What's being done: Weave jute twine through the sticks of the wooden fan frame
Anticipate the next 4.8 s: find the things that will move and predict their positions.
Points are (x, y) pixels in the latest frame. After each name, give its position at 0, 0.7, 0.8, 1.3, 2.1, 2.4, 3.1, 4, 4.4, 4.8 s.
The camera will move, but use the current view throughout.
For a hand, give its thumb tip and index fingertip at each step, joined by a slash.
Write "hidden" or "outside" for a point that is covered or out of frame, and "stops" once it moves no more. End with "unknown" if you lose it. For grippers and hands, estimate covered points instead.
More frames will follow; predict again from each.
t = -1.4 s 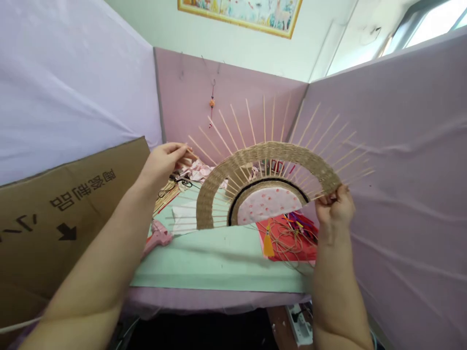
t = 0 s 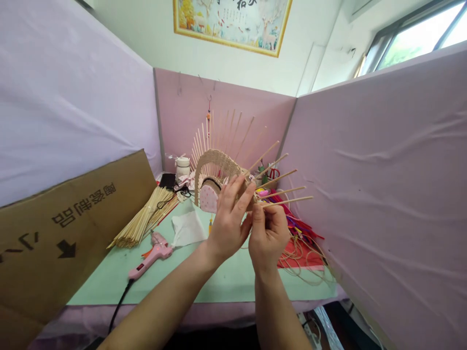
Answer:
woven wooden fan frame: (222, 181) (224, 184) (226, 188) (239, 201) (236, 200) (236, 199) (234, 200) (231, 205) (231, 206) (227, 206)
jute twine strand: (301, 261) (243, 219) (246, 225) (258, 245) (253, 246) (251, 247) (250, 247) (251, 249) (253, 252) (258, 263)
left hand: (253, 211)/(257, 185) (233, 215)/(240, 200) (239, 223)/(246, 209) (253, 240)/(262, 229) (247, 238)/(255, 228) (246, 237)/(254, 228) (245, 238)/(255, 230) (242, 260)/(245, 246) (239, 257)/(244, 253) (232, 252)/(235, 249)
right hand: (257, 207)/(255, 212) (239, 220)/(236, 220) (242, 229)/(240, 227) (256, 244)/(260, 235) (252, 245)/(259, 234) (250, 252)/(248, 246) (249, 248)/(246, 253) (244, 247)/(248, 252) (246, 249)/(250, 256) (260, 265)/(260, 269)

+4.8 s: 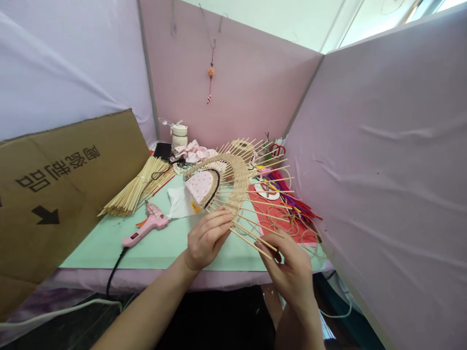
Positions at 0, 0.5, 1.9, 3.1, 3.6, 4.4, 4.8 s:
jute twine strand: (257, 241) (271, 261) (247, 207) (243, 210) (244, 212) (257, 226) (261, 237)
left hand: (230, 229)/(234, 227) (226, 233)/(232, 231) (228, 239)/(236, 235) (229, 233)/(229, 230) stops
right hand: (260, 244)/(259, 248) (277, 260)/(277, 260) (245, 199)/(244, 204) (248, 203)/(248, 204) (248, 205)/(249, 208) (260, 221)/(262, 224) (265, 237)/(267, 237)

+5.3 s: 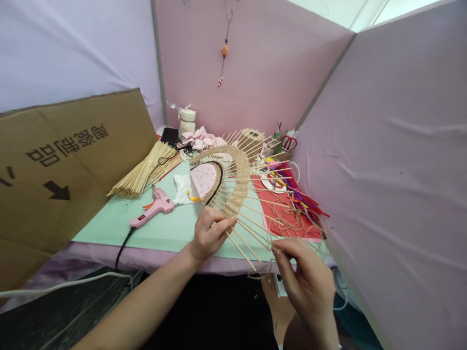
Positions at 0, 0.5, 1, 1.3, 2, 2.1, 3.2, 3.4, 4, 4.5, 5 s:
jute twine strand: (270, 245) (271, 219) (248, 199) (246, 198) (241, 198) (242, 198) (261, 216) (263, 222) (263, 219) (268, 230) (268, 202)
left hand: (232, 222)/(236, 219) (231, 221)/(235, 220) (233, 223)/(239, 210) (232, 222)/(243, 210) (229, 222)/(235, 206) (230, 221)/(235, 207) (227, 220)/(232, 215) stops
right hand: (276, 250)/(272, 247) (273, 217)/(274, 221) (247, 190)/(248, 200) (244, 189)/(245, 198) (239, 191)/(240, 199) (239, 191)/(240, 199) (264, 214)/(267, 223) (266, 219)/(269, 228) (266, 218)/(266, 223) (273, 231)/(272, 230) (273, 200)/(272, 204)

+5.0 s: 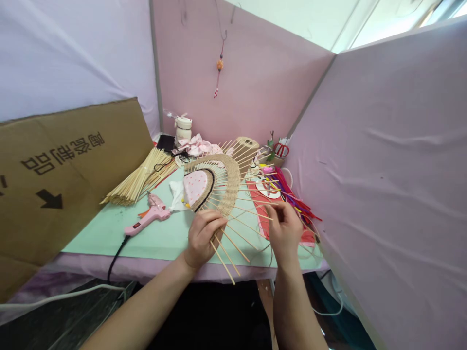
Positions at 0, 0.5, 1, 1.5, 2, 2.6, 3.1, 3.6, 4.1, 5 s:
woven wooden fan frame: (220, 183) (221, 183) (222, 185) (222, 186) (222, 185) (222, 185) (221, 187) (218, 188) (221, 195) (221, 195)
jute twine strand: (263, 207) (244, 190) (246, 199) (264, 214) (277, 209) (253, 194) (245, 186) (240, 189) (243, 187) (259, 198)
left hand: (223, 225)/(228, 220) (225, 228)/(233, 221) (226, 235)/(231, 235) (226, 235)/(230, 235) (225, 236)/(230, 236) (224, 236)/(229, 237) (225, 239)/(233, 238) (217, 217)/(220, 203) (233, 211)/(230, 196) (236, 219)/(226, 201)
right hand: (267, 205)/(267, 209) (246, 188)/(240, 191) (247, 194)/(245, 198) (266, 211)/(269, 216) (280, 210)/(281, 207) (255, 191)/(253, 194) (247, 181)/(244, 182) (241, 184)/(239, 188) (241, 187)/(241, 191) (260, 197)/(265, 206)

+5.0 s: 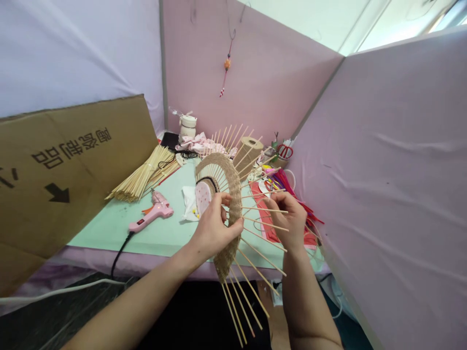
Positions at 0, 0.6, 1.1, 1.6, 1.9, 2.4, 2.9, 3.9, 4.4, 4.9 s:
jute twine strand: (264, 198) (286, 204) (258, 191) (239, 182) (237, 181) (269, 186) (264, 174) (236, 175) (236, 172) (236, 170)
left hand: (240, 219)/(231, 200) (239, 221)/(231, 203) (238, 216)/(231, 204) (238, 207)/(226, 195) (236, 206)/(224, 194) (235, 206)/(223, 195) (235, 206)/(222, 196) (235, 208)/(227, 197) (232, 208)/(231, 200) (230, 189)/(224, 176)
right hand: (265, 198)/(270, 207) (292, 206)/(289, 207) unknown

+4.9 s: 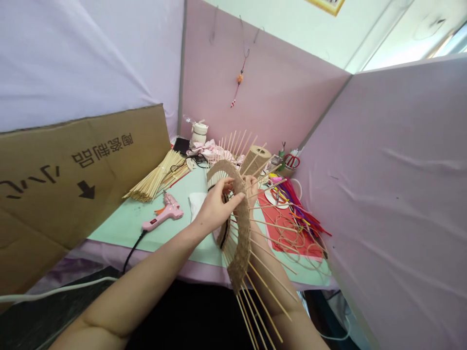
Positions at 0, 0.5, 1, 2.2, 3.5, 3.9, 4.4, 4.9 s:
jute twine strand: (246, 176) (246, 173) (243, 171) (271, 159) (243, 170) (265, 153) (256, 139) (239, 165)
left hand: (240, 194)/(235, 181) (240, 192)/(238, 184) (245, 190)/(232, 191) (244, 196)/(232, 194) (245, 185)/(230, 193) (245, 185)/(230, 194) (247, 186)/(231, 195) (243, 182)/(231, 196)

